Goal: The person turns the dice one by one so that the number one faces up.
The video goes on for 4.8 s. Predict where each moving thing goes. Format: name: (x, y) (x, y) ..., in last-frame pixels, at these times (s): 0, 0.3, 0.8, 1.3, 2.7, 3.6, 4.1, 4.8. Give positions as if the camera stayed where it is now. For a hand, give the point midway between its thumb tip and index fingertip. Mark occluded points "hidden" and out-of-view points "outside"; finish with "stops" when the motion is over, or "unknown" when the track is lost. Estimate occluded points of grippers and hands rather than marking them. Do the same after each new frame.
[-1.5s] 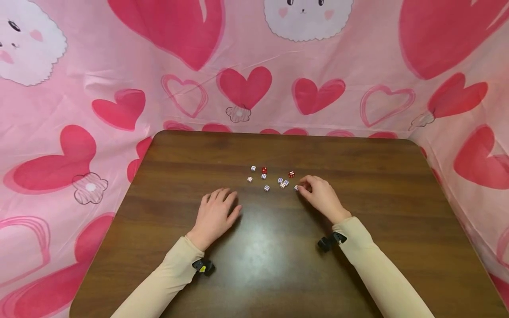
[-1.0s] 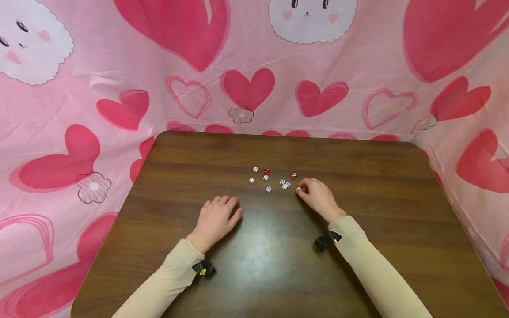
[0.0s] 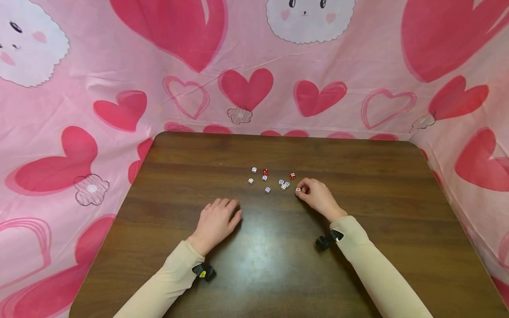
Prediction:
small white die: (298, 190) (298, 190) (298, 200) (296, 217) stops
left hand: (239, 209) (239, 210) (239, 210) (240, 212) (252, 181) (251, 186) stops
right hand: (298, 193) (298, 193) (298, 203) (297, 221) stops

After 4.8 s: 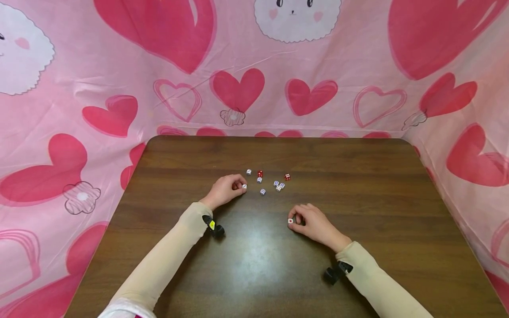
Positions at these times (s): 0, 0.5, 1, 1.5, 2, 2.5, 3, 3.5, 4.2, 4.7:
small white die: (290, 221) (291, 221) (291, 221) (290, 221) (290, 221) (290, 221) (289, 220) (288, 220) (280, 219) (278, 218)
small white die: (244, 186) (244, 187) (245, 187) (245, 186) (245, 187) (245, 187) (244, 195) (256, 211) (263, 216) (263, 216)
left hand: (245, 189) (246, 190) (247, 189) (247, 189) (247, 190) (246, 190) (245, 199) (256, 215) (264, 220) (264, 220)
right hand: (291, 226) (291, 225) (290, 225) (290, 226) (290, 226) (290, 225) (290, 226) (288, 225) (279, 224) (278, 223)

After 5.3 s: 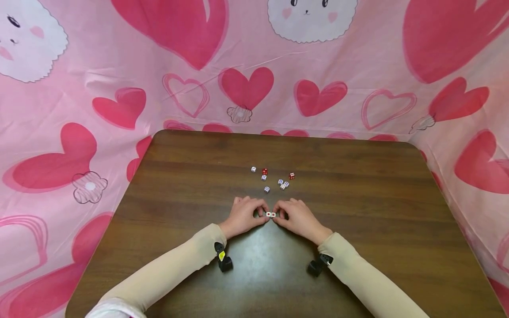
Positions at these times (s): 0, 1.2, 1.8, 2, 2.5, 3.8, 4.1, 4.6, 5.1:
small red die: (292, 176) (292, 176) (291, 176) (292, 178) (293, 179) (295, 191) (294, 196) (289, 209) (282, 215)
right hand: (274, 220) (292, 183) (290, 176) (292, 179) (293, 180) (296, 193) (295, 199) (288, 211) (282, 219)

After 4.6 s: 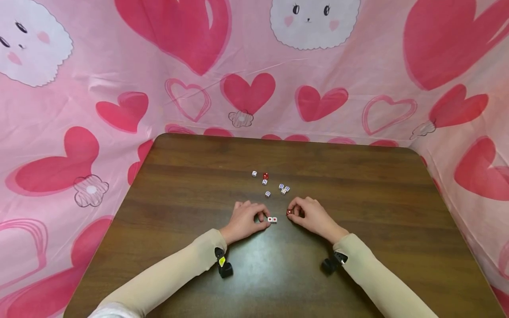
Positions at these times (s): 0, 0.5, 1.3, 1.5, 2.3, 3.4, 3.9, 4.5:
small red die: (289, 213) (283, 219) stops
small white die: (267, 193) (267, 193) (267, 193) (267, 193) (268, 193) (267, 196) (267, 197) (264, 206)
left hand: (269, 223) (272, 223) (272, 221) (271, 219) (267, 193) (269, 198) (268, 200) (265, 210)
right hand: (289, 216) (283, 224) stops

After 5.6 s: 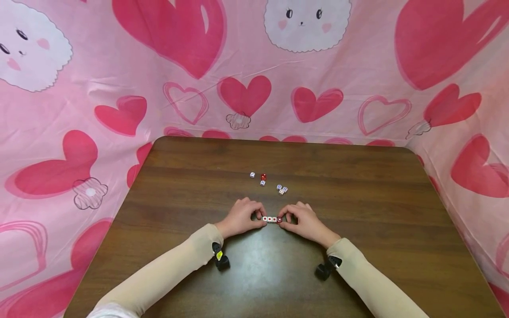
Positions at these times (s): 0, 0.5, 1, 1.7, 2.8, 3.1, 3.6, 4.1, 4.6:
right hand: (279, 225) (279, 224) (279, 224) (288, 192) (286, 191) (286, 194) (285, 193) (285, 194) (286, 200)

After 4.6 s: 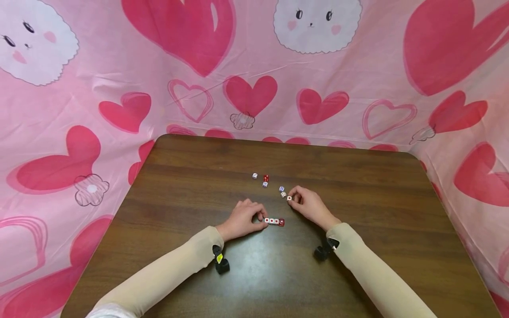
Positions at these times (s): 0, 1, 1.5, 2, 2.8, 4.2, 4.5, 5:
small white die: (289, 198) (288, 222) stops
left hand: (266, 224) (267, 225) (267, 225) (267, 225) (267, 225) (254, 181) (254, 175) (256, 177)
right hand: (289, 202) (288, 227) stops

